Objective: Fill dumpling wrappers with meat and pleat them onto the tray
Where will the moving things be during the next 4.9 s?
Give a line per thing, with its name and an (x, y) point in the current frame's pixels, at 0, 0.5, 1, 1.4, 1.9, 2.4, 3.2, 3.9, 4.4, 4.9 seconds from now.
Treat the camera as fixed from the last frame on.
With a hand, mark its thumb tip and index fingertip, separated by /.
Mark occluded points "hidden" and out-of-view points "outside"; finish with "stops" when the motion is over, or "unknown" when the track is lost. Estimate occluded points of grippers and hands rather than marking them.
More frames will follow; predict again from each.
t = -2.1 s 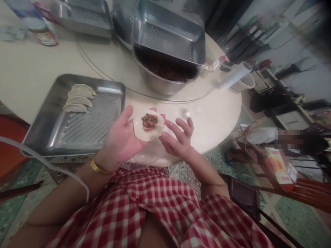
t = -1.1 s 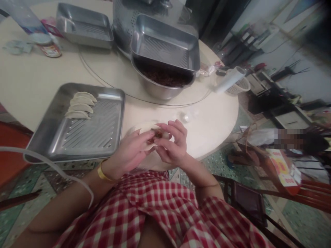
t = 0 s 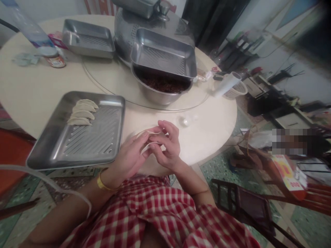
left hand: (151, 131)/(159, 131) (153, 134)/(160, 131) (148, 131)/(159, 128) (149, 131)/(156, 122) (146, 130)/(152, 119) (141, 135)/(150, 119) (145, 142)/(149, 136) (148, 139)/(150, 138) (145, 141)/(144, 140) (144, 143)/(146, 142)
right hand: (153, 143)/(150, 140) (151, 145)/(150, 137) (152, 146)/(157, 131) (150, 143)/(157, 124) (149, 145)/(149, 131) (147, 149)/(147, 135) (147, 152)/(145, 130) (150, 147)/(148, 131) (150, 149)/(146, 134) (148, 150)/(144, 134)

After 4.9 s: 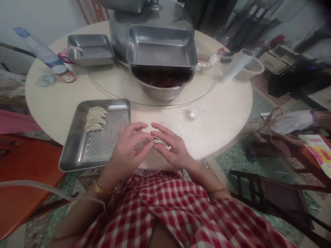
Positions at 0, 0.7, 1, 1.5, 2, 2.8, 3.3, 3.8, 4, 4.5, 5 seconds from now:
meat-filled dumpling wrapper: (159, 142) (158, 142) (160, 144) (154, 142) (154, 146) (153, 149) (152, 150) (153, 145) (151, 145) (146, 148) (147, 148)
left hand: (149, 141)/(151, 140) (150, 141)/(154, 137) (148, 141)/(153, 141) (140, 142)/(145, 137) (144, 146)/(148, 142) (144, 149)/(149, 151) (144, 147)/(147, 149) (142, 148)/(146, 146) (142, 148)/(145, 148) (140, 147)/(142, 150) (139, 147)/(143, 149)
right hand: (154, 147)/(148, 133) (155, 149)/(147, 134) (153, 150)/(150, 128) (155, 150)/(149, 136) (156, 155)/(150, 144) (150, 153)/(144, 148) (146, 154)/(144, 150) (155, 144)/(152, 146) (155, 143)/(151, 144) (148, 148)/(143, 148) (145, 150)/(144, 147)

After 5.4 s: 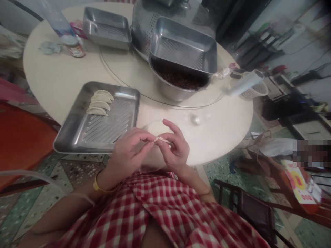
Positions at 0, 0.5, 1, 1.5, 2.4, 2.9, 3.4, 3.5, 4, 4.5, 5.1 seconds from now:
meat-filled dumpling wrapper: (158, 141) (157, 139) (155, 138) (146, 133) (150, 138) (150, 138) (151, 134) (151, 135) (149, 136) (150, 135) (153, 135)
left hand: (152, 142)/(155, 141) (149, 142)/(156, 137) (148, 141)/(156, 135) (144, 130)/(144, 128) (150, 140)/(150, 140) (146, 137)/(148, 136) (148, 133)/(149, 131) (148, 134)/(150, 131) (149, 135)/(150, 131) (149, 135)/(152, 132) (151, 134)/(153, 133)
right hand: (159, 140)/(157, 139) (158, 142)/(156, 138) (156, 145)/(155, 126) (158, 140)/(154, 131) (157, 141)/(153, 137) (161, 142)/(156, 135) (162, 140)/(159, 133) (164, 139)/(160, 135) (160, 141)/(153, 140) (166, 144)/(160, 139) (161, 138)/(158, 133)

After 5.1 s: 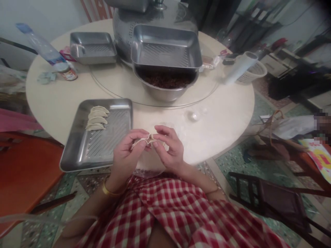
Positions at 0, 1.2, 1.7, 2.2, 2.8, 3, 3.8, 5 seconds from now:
meat-filled dumpling wrapper: (146, 141) (154, 144) (156, 144) (156, 146) (156, 144) (155, 144) (160, 145) (160, 143)
left hand: (144, 140)/(147, 139) (155, 142)/(156, 145) (156, 143)/(158, 144) (157, 147)/(160, 144) (155, 142)/(158, 142) (156, 142)/(159, 141) (156, 145)/(166, 132) (152, 142)/(159, 138)
right hand: (154, 143)/(150, 138) (161, 147)/(159, 147) (161, 146)/(160, 142) (163, 146)/(161, 145) (164, 146)/(160, 140) (164, 148)/(162, 140) (159, 149)/(155, 133) (157, 148)/(164, 127)

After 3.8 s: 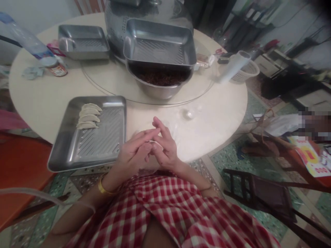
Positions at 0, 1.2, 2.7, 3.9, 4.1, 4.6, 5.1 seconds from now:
meat-filled dumpling wrapper: (153, 143) (152, 141) (134, 141) (117, 148) (120, 148) (116, 151) (103, 158)
left hand: (149, 143)/(159, 130) (144, 140)/(152, 136) (132, 144)/(132, 133) (118, 150)/(120, 142) (113, 151)/(114, 148) (111, 152)/(115, 151) (97, 159)/(101, 156)
right hand: (152, 147)/(147, 131) (149, 146)/(157, 125) (141, 146)/(134, 131) (132, 127)/(114, 124) (132, 126)/(115, 125) (126, 128)/(110, 128) (115, 134)/(101, 136)

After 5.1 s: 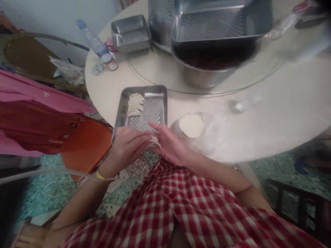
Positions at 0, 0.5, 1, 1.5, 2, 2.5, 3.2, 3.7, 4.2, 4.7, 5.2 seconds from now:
meat-filled dumpling wrapper: (153, 142) (134, 120) (136, 119) (138, 119) (139, 118) (132, 119) stops
left hand: (146, 142)/(149, 140) (130, 118)/(129, 120) (133, 118)/(133, 119) (139, 120)/(138, 121) (139, 122)/(139, 121) (124, 121)/(123, 118) (126, 122)/(124, 122) (161, 125)/(160, 125) (188, 133)/(186, 132) stops
right hand: (161, 121)/(148, 122) (182, 119)/(168, 114) (187, 119)/(172, 112) (193, 119)/(178, 113) (197, 122)/(183, 115) (238, 126)/(230, 119) (247, 128)/(238, 122) (230, 131)/(227, 127) (210, 131)/(207, 123) (221, 149)/(223, 134) (242, 158)/(245, 147)

